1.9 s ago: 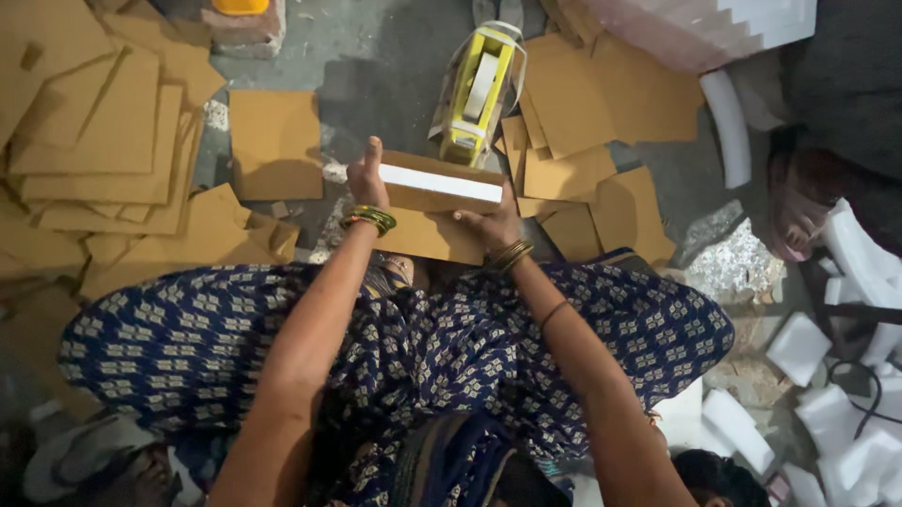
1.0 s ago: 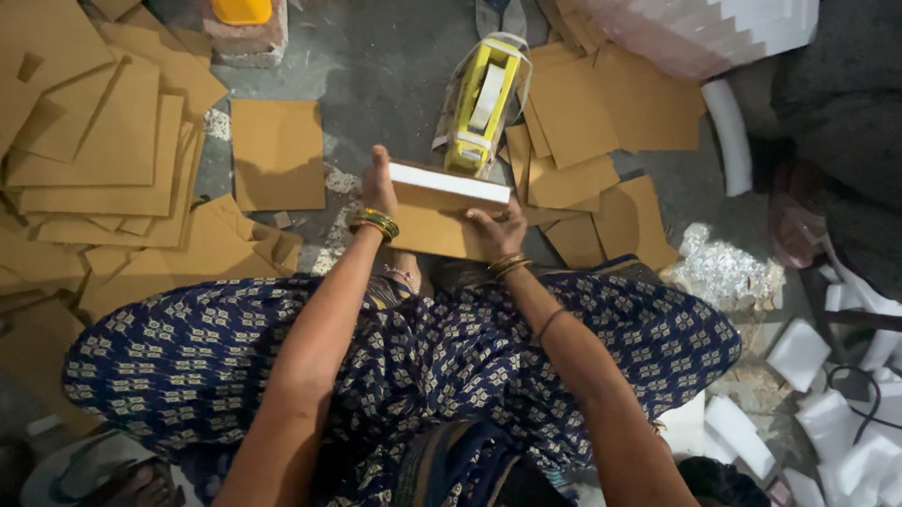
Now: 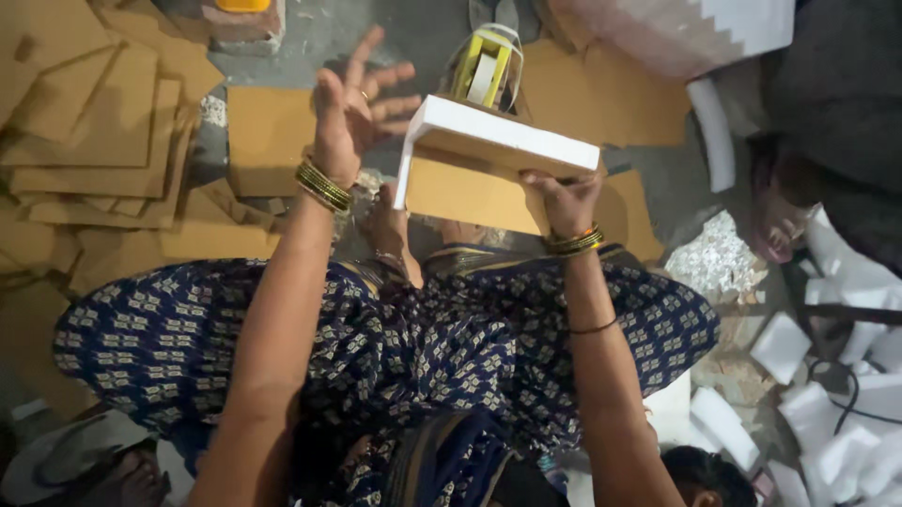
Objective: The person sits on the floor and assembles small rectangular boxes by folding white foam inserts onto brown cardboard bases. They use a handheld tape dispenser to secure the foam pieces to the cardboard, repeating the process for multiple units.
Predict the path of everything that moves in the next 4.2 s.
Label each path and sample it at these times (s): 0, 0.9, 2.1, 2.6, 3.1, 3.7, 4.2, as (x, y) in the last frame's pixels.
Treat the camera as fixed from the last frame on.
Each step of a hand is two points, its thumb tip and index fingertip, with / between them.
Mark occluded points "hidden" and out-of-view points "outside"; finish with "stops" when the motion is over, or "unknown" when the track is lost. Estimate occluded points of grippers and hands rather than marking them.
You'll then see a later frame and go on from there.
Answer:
foam corner piece with cardboard lining: (493, 166) (434, 204) (355, 124) (318, 93) (339, 134) (333, 127) (410, 207)
left hand: (327, 90)/(383, 43) (406, 200)/(402, 174) (359, 113)/(357, 63) (311, 85)/(281, 32) (356, 119)/(339, 72) (335, 122)/(309, 73) (428, 193)/(437, 168)
right hand: (526, 175)/(537, 159) (465, 207)/(475, 186) (423, 296)/(418, 268) (477, 192)/(468, 173) (440, 206)/(416, 185) (376, 221)/(357, 198) (500, 194)/(499, 187)

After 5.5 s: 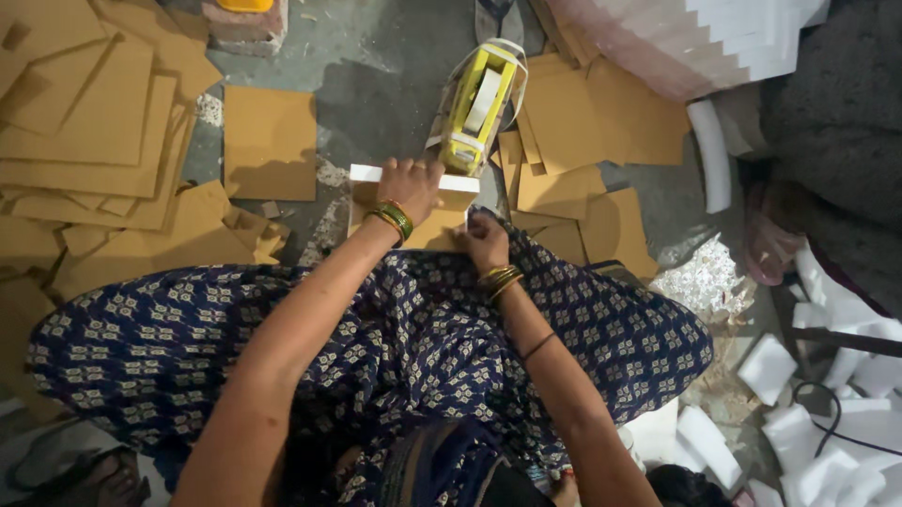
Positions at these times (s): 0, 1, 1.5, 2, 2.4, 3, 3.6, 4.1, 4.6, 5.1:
foam corner piece with cardboard lining: (413, 206) (420, 213) (416, 215) (410, 207) (411, 207) (409, 208) (407, 219) (409, 217) (440, 208) (453, 227)
left hand: (440, 203)/(431, 172) (448, 209)/(441, 165) (428, 199)/(441, 185) (440, 204)/(439, 179) (447, 209)/(435, 182) (448, 216)/(437, 184) (436, 231)/(432, 199) (422, 217)/(434, 170) (400, 180)/(401, 160) (411, 179)/(417, 176)
right hand: (457, 234)/(468, 222) (458, 217)/(474, 195) (501, 152)/(491, 154) (471, 209)/(472, 204) (454, 227)/(456, 226) (478, 203)/(480, 198) (452, 202)/(452, 199) (442, 232)/(461, 188) (479, 214)/(497, 194) (484, 150)/(485, 151)

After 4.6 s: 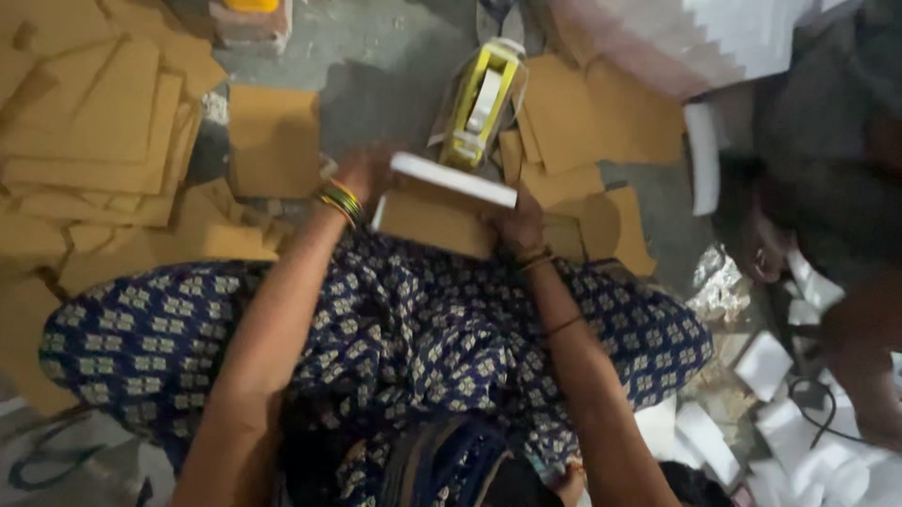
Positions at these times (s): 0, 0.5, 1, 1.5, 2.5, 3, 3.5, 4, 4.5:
foam corner piece with cardboard lining: (443, 206) (456, 225) (456, 215) (460, 236) stops
left hand: (402, 177)/(404, 157) (414, 177)/(420, 173) (417, 189)/(421, 179) (419, 199)/(424, 189) (422, 212)/(433, 182) (420, 208)/(433, 179) (421, 214)/(436, 184) (427, 216)/(434, 177) (418, 222)/(418, 209)
right hand: (482, 212)/(500, 192) (487, 148)/(488, 148) (429, 223)/(425, 220) (414, 238)/(418, 232) (449, 162)/(452, 174) (446, 164)/(451, 179) (453, 166)/(451, 178) (442, 191)/(444, 185) (430, 214)/(429, 195)

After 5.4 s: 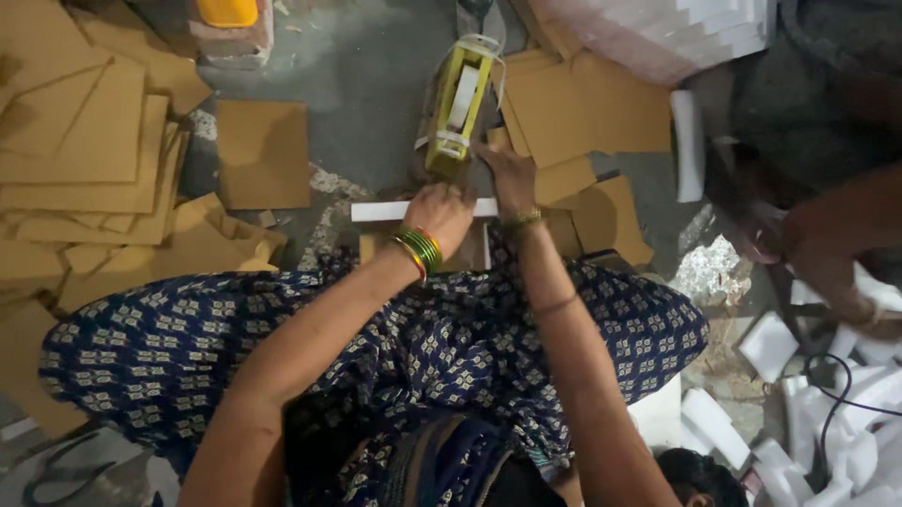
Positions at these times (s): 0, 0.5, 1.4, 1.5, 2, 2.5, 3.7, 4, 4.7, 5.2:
foam corner piece with cardboard lining: (423, 232) (405, 226) (401, 229) (402, 229) (399, 228) (397, 228) (465, 226) (457, 223) (469, 227) (466, 232)
left hand: (462, 208)/(463, 198) (430, 211)/(438, 192) (433, 217)/(436, 202) (435, 216)/(438, 202) (426, 224)/(437, 202) (433, 223)/(429, 192) (426, 200)/(425, 182) (417, 202)/(415, 185) (434, 216)/(427, 190) (428, 217)/(429, 185)
right hand: (488, 161)/(478, 148) (485, 168)/(475, 155) (474, 190)/(469, 194) (459, 172)/(459, 179) (449, 181)/(449, 185) (462, 218)/(464, 197) (464, 138)/(465, 143) (452, 212)/(446, 209) (429, 229)/(426, 227) (450, 167)/(457, 177)

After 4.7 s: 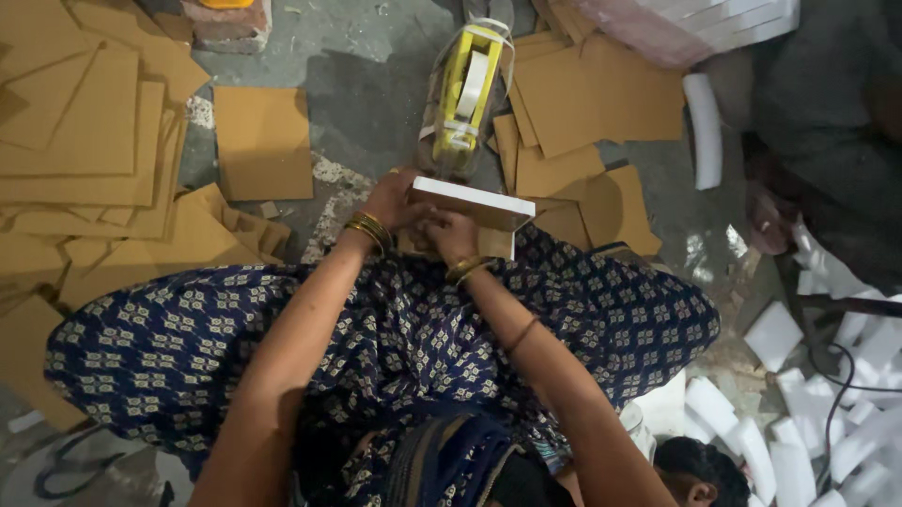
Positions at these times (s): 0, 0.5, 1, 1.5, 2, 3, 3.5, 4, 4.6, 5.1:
foam corner piece with cardboard lining: (467, 218) (464, 224) (471, 222) (454, 233) (463, 234) (533, 214) hidden hidden hidden hidden
white foam corner piece: hidden hidden hidden hidden hidden hidden hidden hidden (380, 83) (431, 257)
white foam corner piece: hidden hidden hidden hidden hidden hidden hidden hidden (481, 99) (499, 172)
left hand: (431, 208)/(423, 181) (424, 209)/(425, 175) (418, 201)/(424, 178) (419, 230)/(417, 175) (430, 231)/(423, 170) (456, 295)/(460, 247) (455, 290)/(478, 270) (452, 294)/(459, 266) (412, 135)/(399, 140) (410, 270)/(401, 247)
right hand: (426, 221)/(423, 219) (445, 157)/(453, 167) (434, 183)/(443, 180) (434, 195)/(427, 183) (427, 231)/(426, 196) (585, 156)/(557, 138) outside outside (454, 197)/(455, 183) (484, 264)/(468, 245)

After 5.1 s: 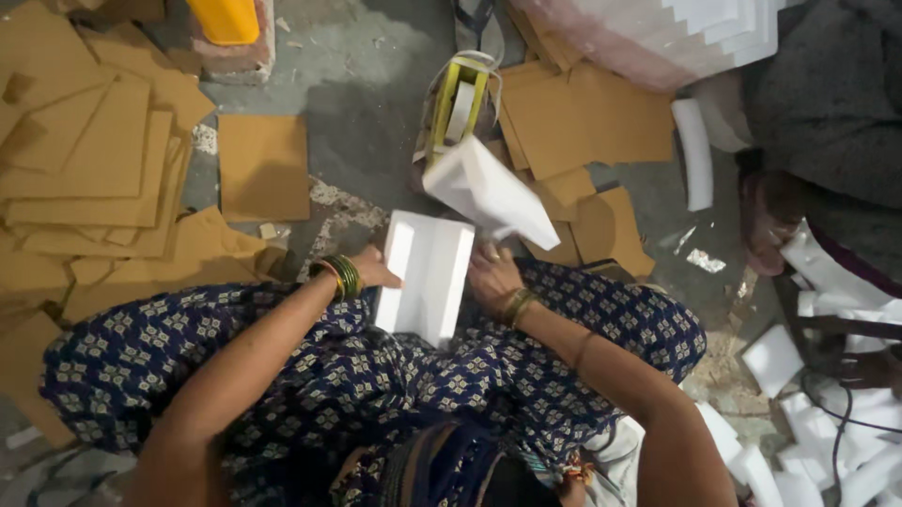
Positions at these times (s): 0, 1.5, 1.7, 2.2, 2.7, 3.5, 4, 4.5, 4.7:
white foam corner piece: (423, 277) (421, 226) (375, 256) (421, 225) (427, 214) (417, 236) (422, 241) stops
white foam corner piece: (489, 194) (567, 227) stops
brown cardboard sheet: (552, 127) (575, 101) (427, 233) (419, 239) (421, 246) (408, 260) (415, 276) (411, 267) (413, 267)
left hand: (402, 290)/(394, 268) (410, 214)/(409, 192) (413, 203)/(411, 194) (410, 202)/(422, 171) (407, 237)/(418, 195) (164, 152)/(105, 118) (142, 181)/(129, 169) (153, 128)/(126, 103) (183, 177)/(136, 120)
right hand: (477, 285)/(461, 266) (570, 173)/(578, 160) (452, 255)/(436, 242) (451, 278)/(423, 247) (440, 265)/(430, 229) (438, 241)/(444, 206) (456, 259)/(453, 231) (455, 249)/(453, 227) (457, 248)/(454, 229)

